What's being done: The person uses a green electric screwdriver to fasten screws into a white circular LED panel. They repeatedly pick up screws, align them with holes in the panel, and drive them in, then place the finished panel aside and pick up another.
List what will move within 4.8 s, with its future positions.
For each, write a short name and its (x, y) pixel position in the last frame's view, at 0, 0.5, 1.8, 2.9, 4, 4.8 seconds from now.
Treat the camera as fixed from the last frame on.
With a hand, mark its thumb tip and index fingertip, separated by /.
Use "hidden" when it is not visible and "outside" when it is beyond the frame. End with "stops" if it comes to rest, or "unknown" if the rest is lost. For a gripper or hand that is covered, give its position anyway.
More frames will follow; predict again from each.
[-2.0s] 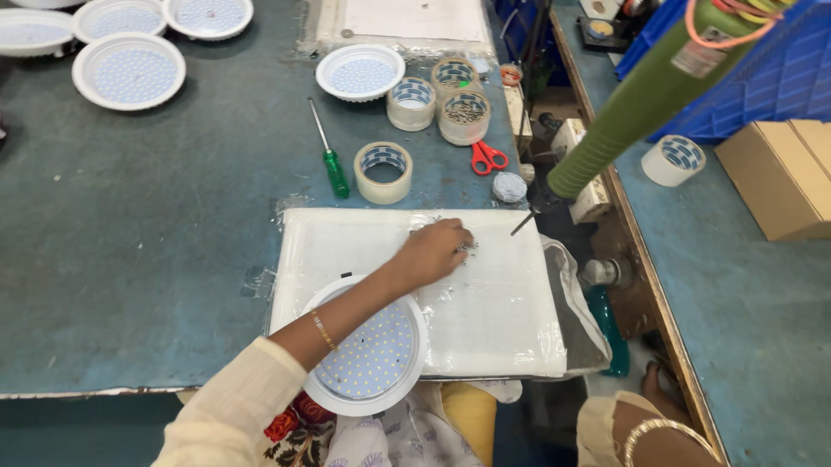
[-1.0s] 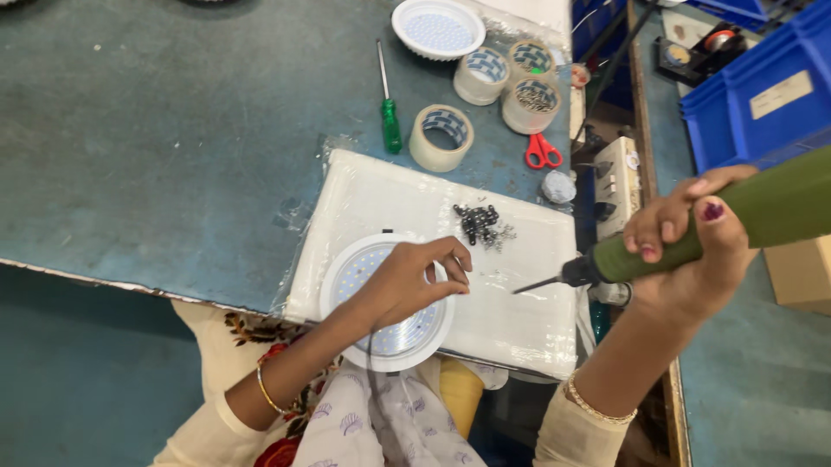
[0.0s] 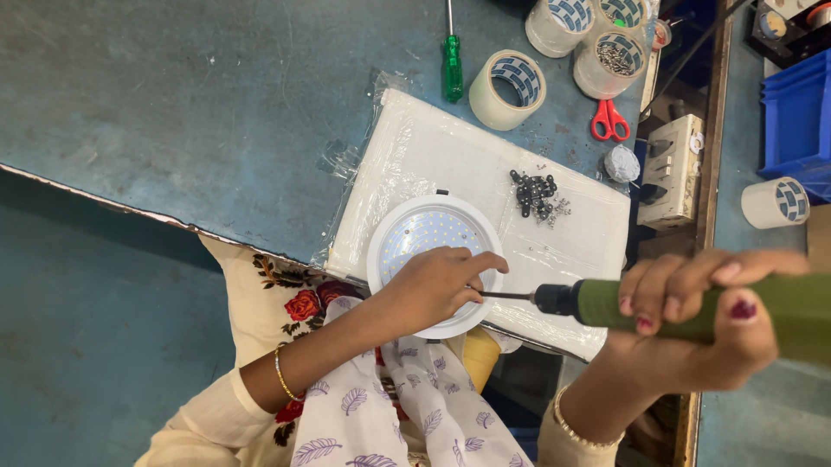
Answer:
green electric screwdriver: (695, 311) (675, 326) (666, 322) (806, 331) (702, 308) (660, 332)
white circular LED panel: (435, 266) (435, 266) (440, 262) (384, 245) (432, 256) (435, 257)
small metal screw: (475, 292) hidden (459, 289) hidden (482, 275) (466, 279)
left hand: (477, 297)/(503, 267) (452, 302)/(502, 267) (413, 210)/(412, 199) (369, 184)/(367, 177) (413, 202)/(411, 191) (412, 202)/(410, 192)
right hand: (761, 308)/(730, 276) (701, 320)/(682, 300) (740, 367)/(672, 296) outside/(677, 290) (775, 383)/(638, 279) (753, 440)/(620, 303)

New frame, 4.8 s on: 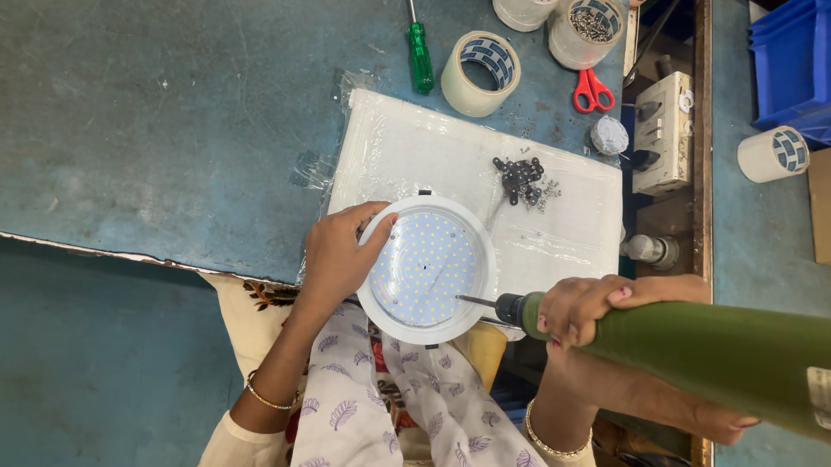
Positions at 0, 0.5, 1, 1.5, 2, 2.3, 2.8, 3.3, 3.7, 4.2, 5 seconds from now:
green electric screwdriver: (669, 340) (667, 318) (673, 334) (671, 320) (652, 307) (646, 310) (628, 316) (674, 323) (681, 329) (671, 332) (655, 332)
right hand: (780, 451)/(622, 310) (803, 402)/(655, 294) (783, 413)/(649, 308) (728, 395)/(627, 286) (617, 304)/(618, 277) (645, 303)/(643, 273) (639, 306)/(626, 268) (795, 400)/(675, 287) (753, 395)/(668, 318) (699, 319)/(660, 332) (725, 348)/(694, 307)

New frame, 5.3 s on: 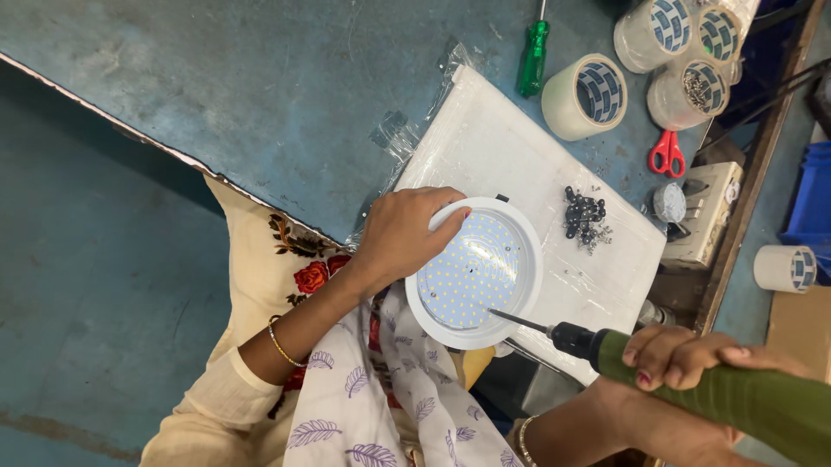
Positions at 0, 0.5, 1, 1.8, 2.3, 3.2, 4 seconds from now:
green electric screwdriver: (701, 387) (696, 402) (679, 400) (715, 377) (738, 296) (733, 300) (717, 294)
right hand: outside/(721, 372) (751, 416)/(700, 391) (726, 436)/(730, 405) outside/(744, 361) outside/(744, 283) outside/(752, 281) (764, 275)/(724, 268)

